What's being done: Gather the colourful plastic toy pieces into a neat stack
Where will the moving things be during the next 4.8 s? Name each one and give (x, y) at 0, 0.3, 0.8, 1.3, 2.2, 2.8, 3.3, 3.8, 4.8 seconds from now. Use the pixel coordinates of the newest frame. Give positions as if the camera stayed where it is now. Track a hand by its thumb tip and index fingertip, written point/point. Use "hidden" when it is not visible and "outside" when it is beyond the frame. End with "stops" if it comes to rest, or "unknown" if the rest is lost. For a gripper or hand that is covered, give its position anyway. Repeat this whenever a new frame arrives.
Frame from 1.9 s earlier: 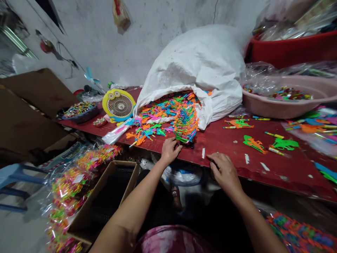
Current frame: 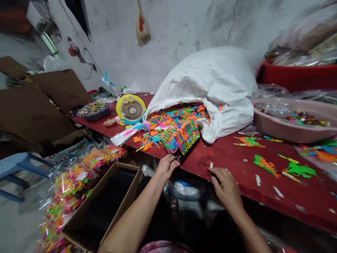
black rack of stacked colourful toy guns: (182, 137) (182, 138) (189, 137) stops
orange and green toy gun: (266, 166) (266, 166) (266, 166) (253, 161) (231, 168) stops
orange and green toy gun: (249, 142) (249, 142) (249, 142) (249, 142) (243, 141) (225, 149) (217, 151) (210, 158) (210, 154)
left hand: (176, 156)/(175, 156) (175, 157)/(176, 155) (184, 158)/(185, 157) stops
right hand: (212, 176)/(208, 170) (212, 176)/(207, 170) (264, 179)/(258, 173) (260, 170)/(259, 171) (249, 148)/(244, 147) (231, 149)/(230, 149) (224, 158)/(223, 158) (218, 158)/(216, 151) (211, 162)/(213, 166)

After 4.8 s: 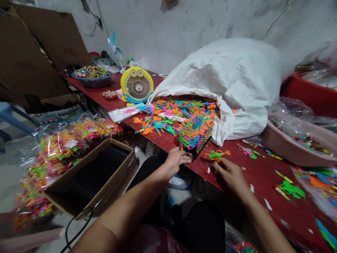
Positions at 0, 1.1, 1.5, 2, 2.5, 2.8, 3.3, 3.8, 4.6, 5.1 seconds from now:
black rack of stacked colourful toy guns: (196, 131) (202, 137) (202, 136) (202, 135) (204, 135) (204, 133) (204, 131) (204, 131) (203, 128) (197, 129)
orange and green toy gun: (216, 155) (209, 160) (200, 158) (193, 153) hidden hidden hidden hidden hidden hidden
left hand: (188, 152)/(189, 151) (182, 151)/(182, 152) (182, 151)/(182, 152) (189, 155)/(191, 146) (202, 151)/(200, 151) (201, 149)/(198, 150) (201, 147)/(197, 148) (200, 148)/(201, 143) (193, 141)/(194, 136) (187, 149)/(185, 148)
right hand: (214, 163)/(214, 167) (201, 161)/(201, 158) (197, 161)/(196, 159) (195, 159)/(195, 162) (195, 157)/(195, 157) (194, 156)/(194, 157) (194, 156)/(194, 155) (195, 152)/(193, 151) (202, 150)/(198, 148) (212, 139)/(213, 130)

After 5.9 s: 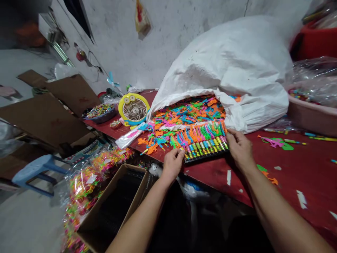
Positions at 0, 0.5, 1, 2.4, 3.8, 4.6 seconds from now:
black rack of stacked colourful toy guns: (202, 141) (203, 145) (203, 146) (206, 148) (204, 148) (202, 146)
left hand: (184, 150)/(184, 158) (187, 154)/(184, 164) (189, 159)/(186, 168) (178, 151)/(177, 148) (183, 148)/(177, 139) (181, 156)/(174, 147)
right hand: (226, 134)/(225, 129) (229, 139)/(228, 131) (230, 140)/(227, 131) (232, 140)/(229, 132) (231, 139)/(229, 132) (230, 139)/(228, 131)

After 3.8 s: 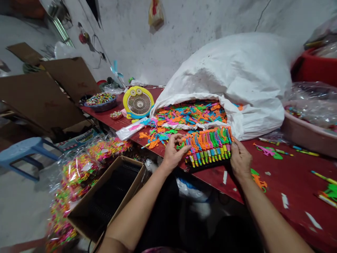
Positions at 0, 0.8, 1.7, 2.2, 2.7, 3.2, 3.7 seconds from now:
black rack of stacked colourful toy guns: (207, 148) (205, 146) (214, 143) (232, 151) (230, 158) (213, 150) (213, 148)
left hand: (190, 146)/(184, 137) (186, 153)/(179, 144) (202, 157)/(199, 145) (226, 173)/(224, 153) (232, 180)/(229, 171) (218, 172)/(213, 165) (219, 170)/(214, 160)
right hand: (233, 143)/(231, 136) (231, 142)/(230, 135) (239, 141)/(237, 139) (247, 149)/(241, 150) (252, 160)/(249, 150) outside unknown

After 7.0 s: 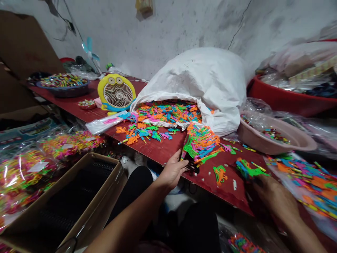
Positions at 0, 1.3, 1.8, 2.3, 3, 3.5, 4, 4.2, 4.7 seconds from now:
black rack of stacked colourful toy guns: (202, 145) (194, 144) (189, 145) (190, 142) (188, 139) (183, 138) (187, 138) (181, 138) (183, 137)
green and orange toy gun: (257, 171) (197, 164) (189, 171) (196, 164) hidden hidden hidden hidden hidden
left hand: (191, 162)/(190, 149) (183, 159)/(181, 147) (172, 167)/(175, 156) (194, 171)/(196, 170) (182, 158)/(177, 158) (181, 156)/(178, 151) (177, 155)/(174, 147) (177, 157)/(171, 147) (177, 155)/(175, 152)
right hand: (252, 182)/(252, 181) (192, 171)/(191, 172) (190, 175)/(188, 174) unknown

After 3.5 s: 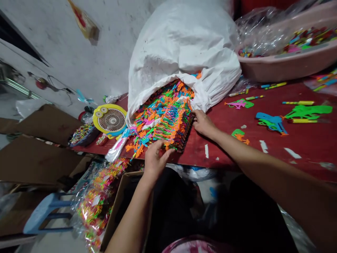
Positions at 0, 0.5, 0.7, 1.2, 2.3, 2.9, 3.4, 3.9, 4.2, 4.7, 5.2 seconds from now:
green and orange toy gun: hidden hidden hidden hidden (161, 152) (166, 167) (167, 168) (165, 159) (169, 156) (195, 151) (195, 149)
left hand: (174, 149)/(170, 146) (173, 150)/(165, 144) (174, 151)/(163, 145) (171, 150)/(170, 147) (168, 153)/(164, 156) (167, 163)/(166, 160) (167, 165)/(166, 159) (178, 168)/(177, 164) (176, 163)/(175, 161) (179, 164)/(178, 157) (173, 149)/(168, 143)

